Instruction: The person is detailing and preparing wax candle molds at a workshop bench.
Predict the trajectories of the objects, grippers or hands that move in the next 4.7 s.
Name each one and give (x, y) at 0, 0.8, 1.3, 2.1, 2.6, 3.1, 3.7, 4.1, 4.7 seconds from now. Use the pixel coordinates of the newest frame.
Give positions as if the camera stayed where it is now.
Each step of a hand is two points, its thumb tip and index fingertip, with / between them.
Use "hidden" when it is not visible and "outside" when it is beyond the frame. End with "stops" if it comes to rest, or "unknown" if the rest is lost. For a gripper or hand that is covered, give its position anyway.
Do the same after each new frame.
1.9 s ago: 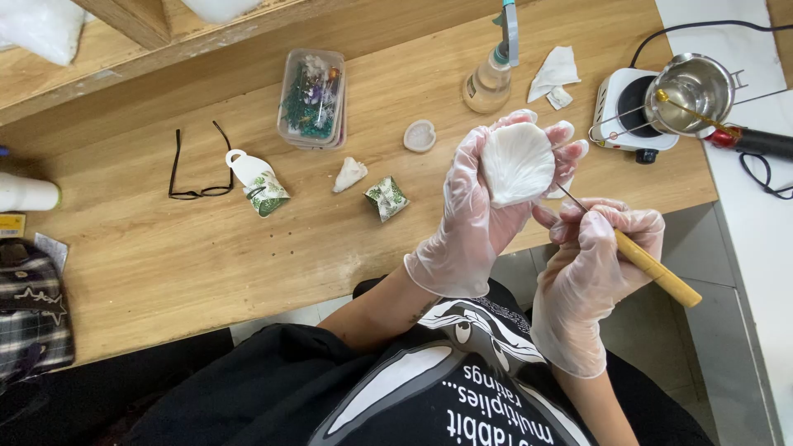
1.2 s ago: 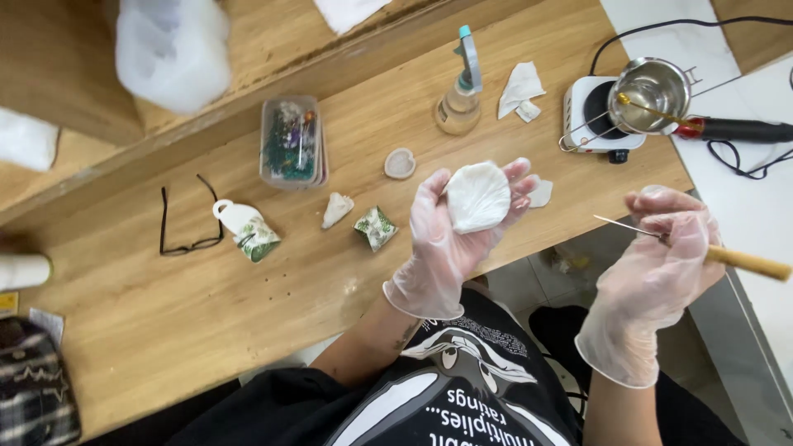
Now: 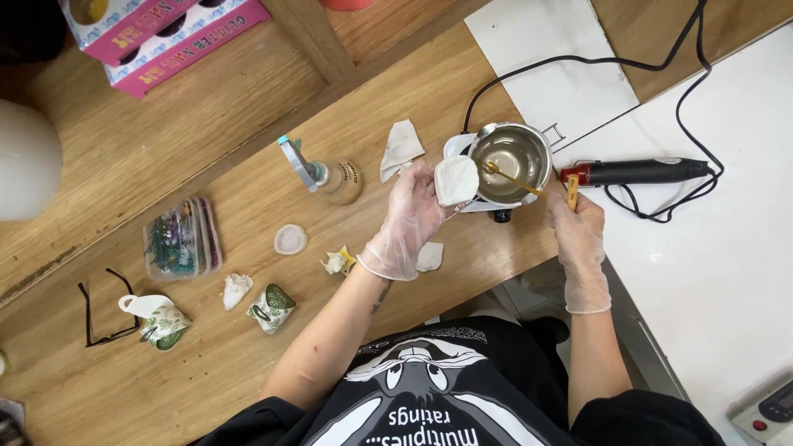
white petal-shaped silicone mold: (456, 180) (478, 160) (473, 158) (474, 154) (471, 158) (473, 161) (480, 168) stops
wooden-handled needle tool: (572, 193) (588, 209) (598, 203) (579, 200) (591, 212) (575, 185) (584, 213) (581, 185) (587, 208)
long gold spoon: (518, 182) (543, 177) (537, 181) (535, 178) (526, 185) (535, 170) (514, 187) (539, 162) (511, 187)
left hand: (422, 163)/(437, 170) (454, 139)/(477, 137) (451, 140)/(473, 136) (452, 136)/(474, 134) (452, 140)/(475, 136) (452, 139)/(474, 138) (451, 136)/(476, 153) (452, 138)/(480, 156) (449, 136)/(479, 161)
right hand: (553, 196)/(552, 208) (573, 202)/(576, 210) (571, 203)/(572, 209) (565, 196)/(565, 206) (563, 207)/(566, 217) (562, 185)/(565, 194) (557, 211)/(558, 220) (568, 181)/(570, 184) (559, 206)/(564, 211)

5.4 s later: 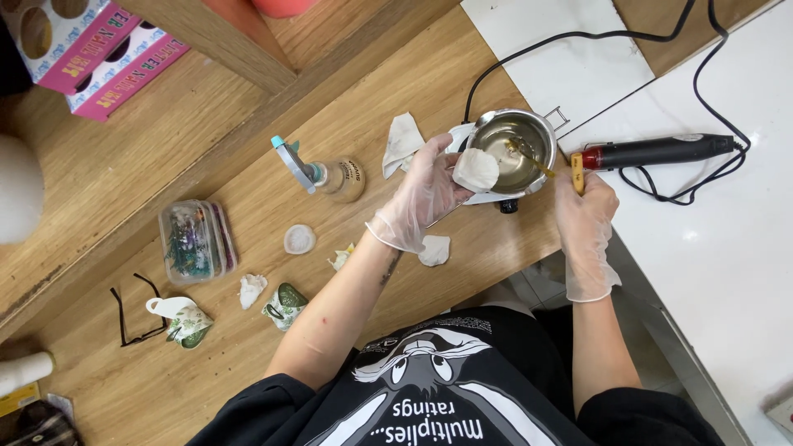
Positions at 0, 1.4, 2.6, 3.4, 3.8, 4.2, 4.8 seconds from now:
white petal-shaped silicone mold: (476, 170) (471, 161) (471, 158) (477, 160) (472, 161) (468, 152) (466, 145)
wooden-handled needle tool: (577, 175) (575, 203) (574, 169) (571, 189) (577, 163) (581, 199) (567, 220)
long gold spoon: (534, 161) (525, 166) (533, 158) (510, 163) (534, 152) (514, 175) (517, 181)
left hand: (447, 134)/(476, 156) (446, 130)/(475, 148) (443, 132)/(475, 142) (438, 132)/(476, 151) (441, 134)/(474, 148) (437, 130)/(468, 135) (440, 128)/(469, 127)
right hand: (563, 174)/(562, 186) (557, 193)/(562, 205) (562, 166)/(560, 181) (550, 185)/(554, 201) (565, 164)/(569, 177) (555, 197)/(556, 207) (550, 209)/(554, 220)

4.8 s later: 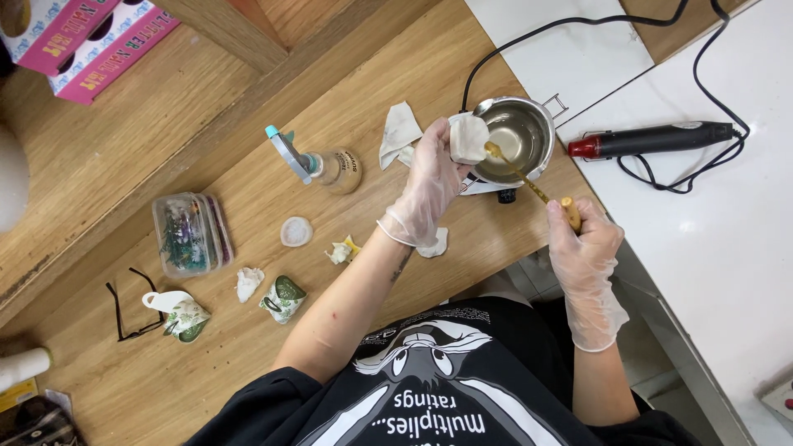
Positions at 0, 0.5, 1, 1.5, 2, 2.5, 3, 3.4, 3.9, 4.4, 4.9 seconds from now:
white petal-shaped silicone mold: (468, 138) (470, 139) (466, 137) (483, 144) (481, 153) (482, 153) (472, 148) (478, 149) (472, 148) (482, 144) (486, 148)
wooden-handled needle tool: (571, 214) (584, 167) (577, 206) (578, 165) (592, 191) (599, 176) (607, 173) (579, 196) (594, 166) (571, 211) (561, 205)
long gold spoon: (520, 175) (542, 155) (522, 169) (542, 153) (524, 166) (554, 148) (540, 155) (531, 158) (532, 156) (510, 177) (505, 167)
left hand: (443, 120)/(471, 119) (452, 127)/(474, 124) (448, 123)/(470, 119) (439, 121)/(482, 131) (443, 124)/(482, 145) (446, 125)/(484, 143) (441, 125)/(474, 132) (447, 125)/(478, 132) (446, 126)/(476, 130) (446, 121)/(480, 133) (450, 122)/(484, 134)
right hand: (554, 203)/(557, 215) (570, 166)/(570, 184) (557, 197)/(558, 208) (567, 165)/(567, 176) (564, 187)/(568, 197) (581, 170)/(581, 183) (577, 173)/(579, 184) (564, 186)/(567, 197) (567, 170)/(568, 177) (550, 201)/(550, 214) (543, 193)/(547, 206)

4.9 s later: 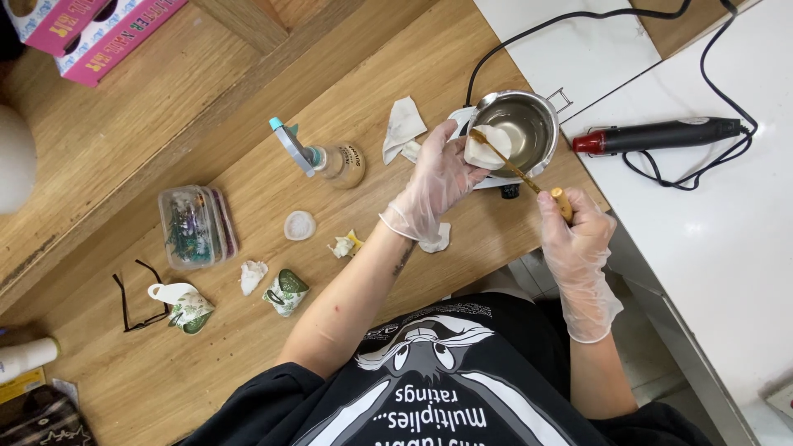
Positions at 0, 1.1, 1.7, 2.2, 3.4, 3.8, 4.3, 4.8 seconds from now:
white petal-shaped silicone mold: (488, 147) (475, 130) (477, 146) (465, 141) (420, 209) (230, 332) (206, 399) (155, 369)
wooden-handled needle tool: (563, 206) (575, 146) (539, 219) (454, 210) hidden hidden hidden hidden
long gold spoon: (509, 165) (529, 146) (516, 176) stops
gray handheld fan: hidden hidden hidden hidden outside outside outside (27, 292)
left hand: (452, 120)/(487, 133) (455, 111)/(482, 112) (445, 125)/(477, 133) (420, 130)/(462, 131) (381, 207)/(412, 197) (204, 363)/(219, 333) (192, 440)/(200, 407) (140, 407)/(149, 378)
right hand: (545, 193)/(549, 206) (562, 148)/(569, 156) (548, 221)/(552, 218) (467, 224)/(467, 197) (432, 309)/(405, 278) outside outside outside

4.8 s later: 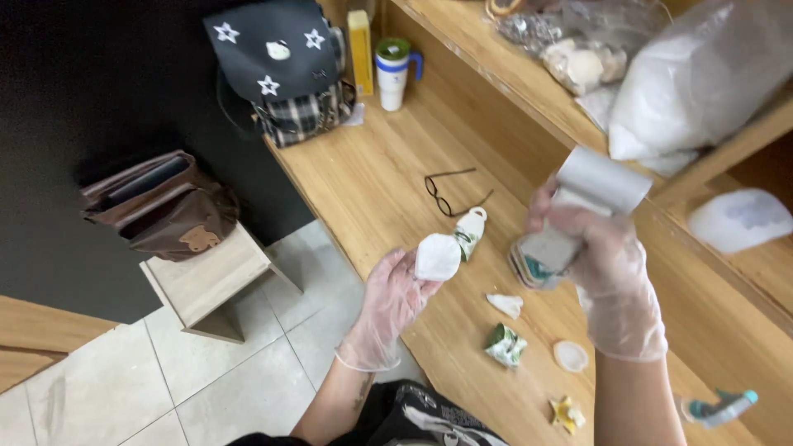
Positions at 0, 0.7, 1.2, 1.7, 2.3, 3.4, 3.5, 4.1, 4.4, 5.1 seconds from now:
white petal-shaped silicone mold: (437, 258) (547, 301) (574, 331) (590, 346) (573, 317) (566, 312) stops
gray handheld fan: (580, 211) (613, 406) (651, 444) outside (625, 429) outside outside (598, 423) (606, 397) (601, 399)
left hand: (399, 250)/(424, 250) (515, 281)/(533, 280) (544, 312)/(563, 308) (558, 324)/(579, 318) (552, 291)/(573, 297) (546, 276)/(562, 292) (545, 283)/(563, 299) stops
right hand: (556, 212)/(551, 190) (584, 386)/(586, 384) (626, 424)/(624, 420) (653, 441)/(646, 439) (604, 401)/(604, 405) (599, 409)/(629, 424) (600, 401)/(634, 413) (582, 390)/(580, 392) (625, 417)/(612, 365) (626, 403)/(603, 364)

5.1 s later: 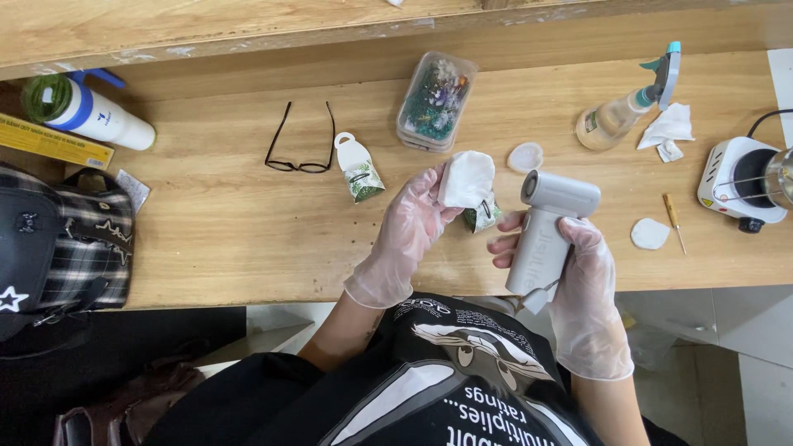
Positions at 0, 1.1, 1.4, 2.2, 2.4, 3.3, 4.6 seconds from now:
white petal-shaped silicone mold: (467, 180) (466, 178) (467, 176) (466, 177) (466, 177) (463, 177) (345, 182)
gray handheld fan: (549, 228) (548, 218) (546, 218) (548, 215) (536, 220) (513, 199) (280, 42)
left hand: (426, 173)/(450, 163) (430, 172)/(453, 161) (431, 173)/(452, 159) (432, 174)/(456, 159) (430, 174)/(454, 160) (427, 173)/(451, 161) (309, 188)/(326, 172)
right hand: (566, 221)/(524, 202) (512, 227)/(524, 222) (508, 226)/(521, 222) (511, 223)/(525, 220) (506, 235)/(517, 209) (485, 217)/(494, 207) (283, 105)/(243, 12)

